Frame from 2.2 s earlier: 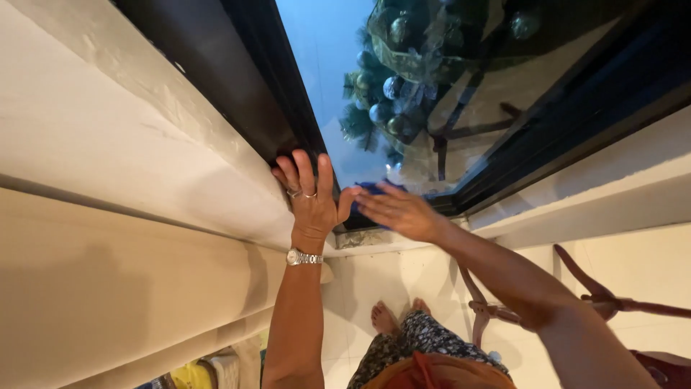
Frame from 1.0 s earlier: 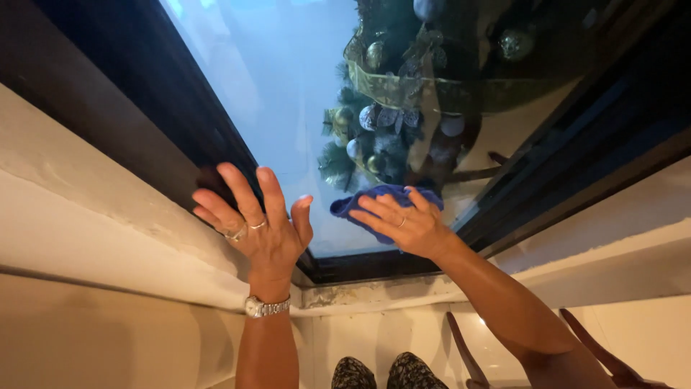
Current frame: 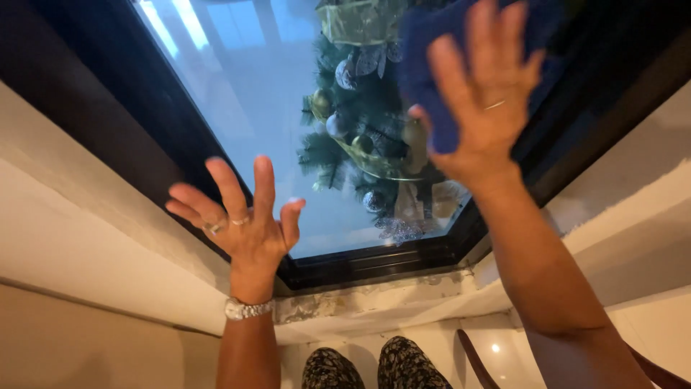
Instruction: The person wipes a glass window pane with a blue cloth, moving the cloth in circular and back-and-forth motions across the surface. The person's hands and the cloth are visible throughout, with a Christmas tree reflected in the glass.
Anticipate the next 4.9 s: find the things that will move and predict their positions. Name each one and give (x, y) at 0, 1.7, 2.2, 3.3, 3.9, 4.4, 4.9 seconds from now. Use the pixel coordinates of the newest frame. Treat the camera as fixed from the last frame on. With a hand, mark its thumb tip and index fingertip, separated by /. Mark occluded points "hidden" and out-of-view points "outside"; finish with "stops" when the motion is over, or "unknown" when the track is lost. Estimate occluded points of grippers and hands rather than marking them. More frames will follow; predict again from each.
blue cloth: (470, 65) hidden (323, 195) (319, 157) (306, 195) (313, 236) (297, 212)
left hand: (299, 204)/(261, 156) (303, 275)/(266, 236) (297, 272)/(261, 238) (301, 276)/(263, 238) (302, 275)/(261, 235) (301, 281)/(258, 240) (301, 282)/(257, 245)

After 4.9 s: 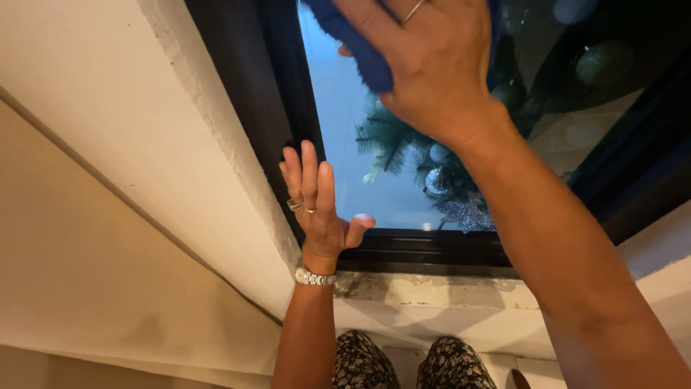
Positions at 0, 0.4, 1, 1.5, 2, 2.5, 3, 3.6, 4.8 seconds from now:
blue cloth: (384, 130) (374, 87) (375, 158) (422, 169) (510, 118) (421, 176) (608, 81) (605, 97) (570, 56)
left hand: (368, 224)/(327, 166) (367, 223)/(324, 167) (367, 225)/(325, 166) (373, 225)/(328, 163) (370, 222)/(331, 166) (369, 220)/(331, 164) (369, 221)/(332, 164) (371, 221)/(334, 165) (371, 219)/(340, 160)

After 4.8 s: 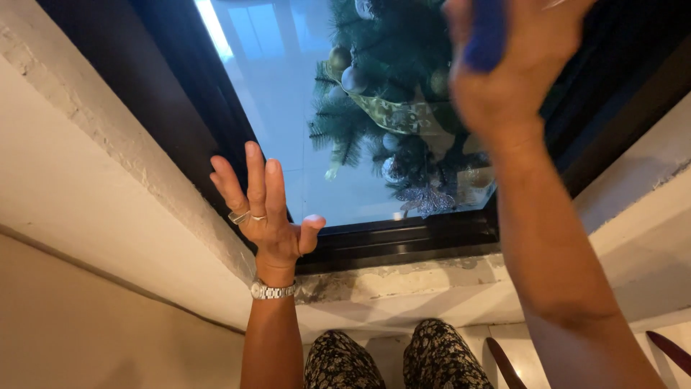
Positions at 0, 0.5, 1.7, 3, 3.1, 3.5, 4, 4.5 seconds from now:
blue cloth: (491, 30) (344, 135) (399, 171) (354, 153) (337, 149) (326, 190) (346, 220) (459, 166)
left hand: (317, 222)/(275, 163) (312, 227)/(270, 163) (314, 227)/(271, 166) (309, 235)/(267, 169) (308, 235)/(266, 170) (310, 235)/(268, 170) (313, 219)/(273, 166) (339, 248)/(292, 198)
right hand: outside (338, 150)/(316, 131) (359, 208)/(381, 158) (335, 185)/(325, 153) (318, 176)/(304, 145) (307, 203)/(280, 191) (336, 229)/(313, 235) (430, 190)/(440, 165)

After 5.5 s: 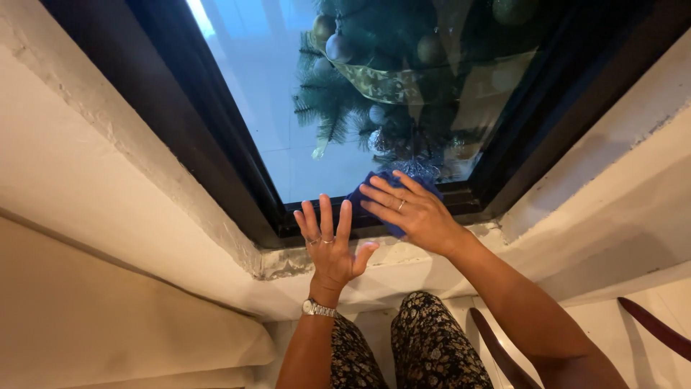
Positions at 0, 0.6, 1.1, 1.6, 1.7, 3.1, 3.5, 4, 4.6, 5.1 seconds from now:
blue cloth: (394, 200) (443, 147) (395, 194) (483, 125) (475, 141) (510, 90) (470, 163) (450, 92) (382, 191) (396, 55)
left hand: (378, 245)/(349, 201) (381, 247)/(353, 201) (384, 250)/(358, 204) (384, 250)/(358, 204) (386, 251)/(360, 205) (392, 254)/(367, 209) (396, 254)/(366, 208) (391, 255)/(360, 209) (385, 258)/(356, 215) (340, 229)/(296, 189)
right hand: (381, 215)/(362, 204) (407, 168)/(425, 133) (397, 221)/(377, 189) (448, 136)/(487, 106) (444, 149)/(481, 122) (496, 100)/(527, 79) (460, 167)/(480, 152) (428, 108)/(434, 78) (375, 202)/(354, 192) (351, 103)/(357, 47)

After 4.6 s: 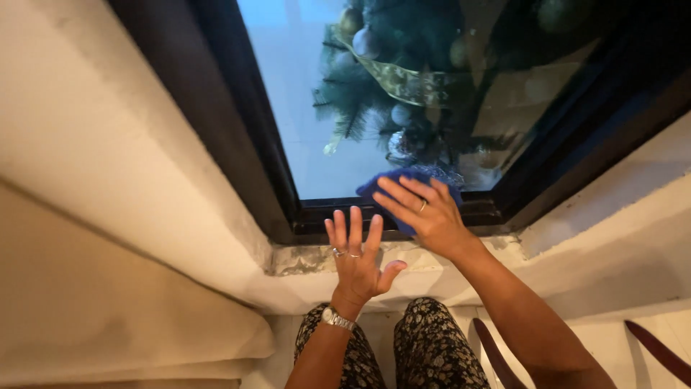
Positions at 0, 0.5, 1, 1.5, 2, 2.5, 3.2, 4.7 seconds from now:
blue cloth: (408, 194) (451, 54) (367, 167) (361, 173) (331, 111) (335, 170) (347, 200) (432, 211)
left hand: (405, 265)/(379, 218) (364, 231)/(322, 187) (378, 258)/(341, 211) (377, 267)/(339, 219) (373, 268)/(337, 222) (373, 267)/(319, 228) (376, 266)/(330, 220) (373, 258)/(336, 210)
right hand: (399, 205)/(379, 193) (394, 101)/(410, 43) (350, 184)/(324, 167) (347, 191)/(330, 172) (296, 122)/(269, 100) (327, 177)/(286, 159) (325, 212)/(301, 203) (403, 233)/(393, 208)

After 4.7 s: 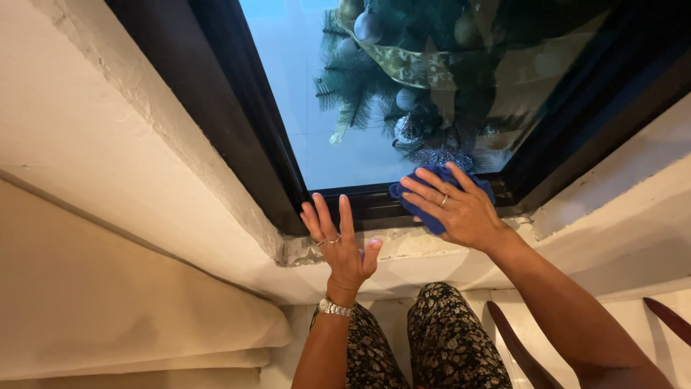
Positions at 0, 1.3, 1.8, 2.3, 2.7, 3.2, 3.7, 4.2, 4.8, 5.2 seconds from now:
blue cloth: (441, 194) (537, 129) (500, 163) (518, 186) (504, 186) (488, 193) (454, 196) (420, 200) (438, 217) (509, 201)
left hand: (383, 244)/(344, 197) (384, 242)/(348, 197) (395, 242)/(365, 194) (393, 239)/(362, 192) stops
right hand: (412, 218)/(402, 193) (531, 137)/(546, 112) (501, 175)/(506, 149) (517, 190)/(527, 167) (506, 198)/(507, 172) (481, 205)/(486, 186) (449, 208)/(452, 190) (417, 210)/(415, 190) (440, 198)/(437, 177) (500, 190)/(521, 171)

